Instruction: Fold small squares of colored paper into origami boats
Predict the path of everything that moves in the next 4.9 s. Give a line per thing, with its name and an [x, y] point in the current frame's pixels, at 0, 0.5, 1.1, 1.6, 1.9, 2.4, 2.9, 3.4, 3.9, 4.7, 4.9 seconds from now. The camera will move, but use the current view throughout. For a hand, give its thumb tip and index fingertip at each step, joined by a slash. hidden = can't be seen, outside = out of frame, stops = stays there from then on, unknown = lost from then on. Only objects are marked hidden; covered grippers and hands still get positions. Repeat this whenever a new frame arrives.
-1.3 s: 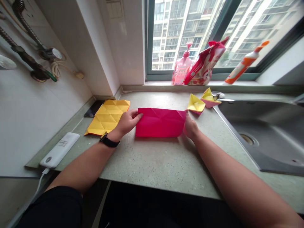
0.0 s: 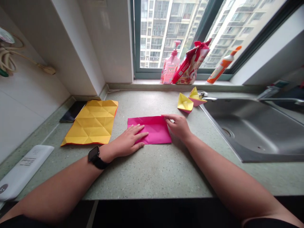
left hand: [144, 146]/[149, 135] [144, 144]/[148, 134] [143, 139]/[147, 129] [143, 142]/[150, 143] [142, 143]/[151, 144] [146, 151]/[153, 144] [140, 146]/[142, 148] [134, 140]/[139, 140] [140, 143]/[149, 145] [118, 144]/[128, 147] [116, 144]/[125, 147]
right hand: [166, 119]/[160, 117] [169, 115]/[163, 113] [147, 142]/[143, 128] [149, 142]/[145, 127] [155, 143]/[151, 126] [160, 132]/[156, 116] [153, 142]/[149, 125] [153, 141]/[148, 126] [149, 142]/[145, 127] [160, 141]/[157, 120] [165, 141]/[162, 119]

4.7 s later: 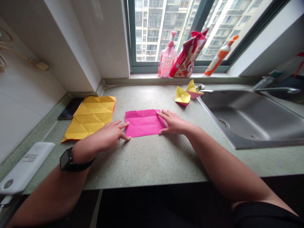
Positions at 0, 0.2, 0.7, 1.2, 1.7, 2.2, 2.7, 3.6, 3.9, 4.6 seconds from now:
pink paper sheet: [145, 123] [145, 123] [146, 123] [149, 122] [162, 109] [156, 117] [155, 115] [151, 119] [150, 120] [149, 122]
left hand: [118, 139]/[128, 141] [116, 138]/[125, 141] [135, 135]/[138, 136] [138, 136]/[140, 140] [137, 130]/[147, 122] [143, 139]/[148, 133] [141, 131]/[145, 131] [144, 140]/[151, 130] [145, 142]/[151, 131] [142, 136]/[146, 132]
right hand: [158, 134]/[156, 114] [163, 134]/[160, 113] [158, 113]/[155, 108] [159, 114]/[160, 114] [167, 107]/[169, 109] [161, 113]/[157, 114] [150, 141]/[143, 127] [166, 109]/[167, 107] [161, 116]/[163, 115] [160, 123]/[157, 118]

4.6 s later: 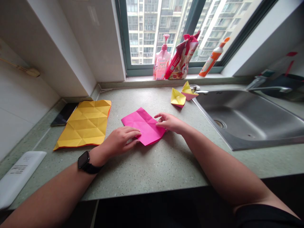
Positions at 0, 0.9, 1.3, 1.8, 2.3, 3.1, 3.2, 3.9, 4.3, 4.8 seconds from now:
left hand: [138, 140]/[141, 137] [131, 127]/[130, 125] [131, 130]/[128, 114] [141, 145]/[146, 134] [141, 147]/[148, 137] [141, 145]/[144, 141] [138, 143]/[141, 143] [133, 147]/[135, 147] [135, 148]/[139, 142] [136, 146]/[139, 142]
right hand: [155, 126]/[153, 120] [153, 124]/[153, 125] [155, 125]/[152, 117] [155, 123]/[151, 118] [149, 135]/[147, 136] [157, 132]/[159, 136] [157, 132]/[159, 136] [147, 139]/[145, 141] [146, 140]/[143, 141] [158, 131]/[158, 136]

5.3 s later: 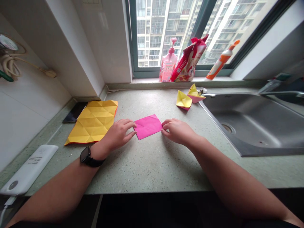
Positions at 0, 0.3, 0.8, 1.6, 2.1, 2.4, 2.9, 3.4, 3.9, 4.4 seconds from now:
pink paper sheet: [148, 127] [146, 127] [143, 127] [141, 124] [143, 125] stops
left hand: [135, 133]/[137, 130] [135, 133]/[135, 122] [134, 128]/[136, 118] [142, 144]/[145, 138] [140, 141]/[143, 138] [141, 141]/[143, 140] [138, 142]/[146, 137] [144, 146]/[150, 141] [144, 147]/[151, 141] [145, 147]/[151, 138]
right hand: [164, 130]/[164, 135] [162, 131]/[162, 135] [159, 134]/[157, 134] [153, 136]/[148, 138] [156, 136]/[155, 138] [158, 129]/[155, 128] [158, 125]/[155, 121] [156, 126]/[155, 128] [155, 126]/[153, 129] [152, 129]/[149, 130]

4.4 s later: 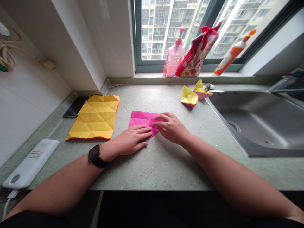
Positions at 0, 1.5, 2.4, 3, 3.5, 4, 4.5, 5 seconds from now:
left hand: [148, 145]/[154, 136] [146, 145]/[151, 143] [147, 145]/[152, 142] [146, 145]/[152, 142] [146, 145]/[150, 144] [145, 145]/[149, 144] [145, 144]/[150, 142] [138, 136]/[140, 134]
right hand: [155, 126]/[152, 126] [164, 128]/[165, 132] [162, 127]/[161, 131] [160, 134]/[159, 137] [155, 141]/[152, 142] [170, 125]/[170, 128] [158, 129]/[154, 129] [156, 132]/[152, 133]

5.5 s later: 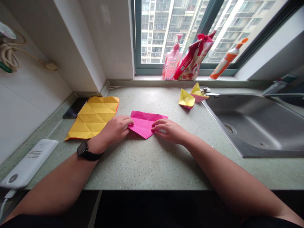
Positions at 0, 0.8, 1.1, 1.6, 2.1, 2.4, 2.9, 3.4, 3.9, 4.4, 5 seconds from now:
left hand: [127, 129]/[133, 128] [135, 128]/[138, 126] [140, 134]/[143, 133] [144, 144]/[148, 142] [145, 152]/[150, 145] [141, 144]/[142, 142] [126, 130]/[124, 132] [133, 130]/[135, 126] [137, 138]/[137, 136] [146, 150]/[151, 144] [135, 133]/[136, 134]

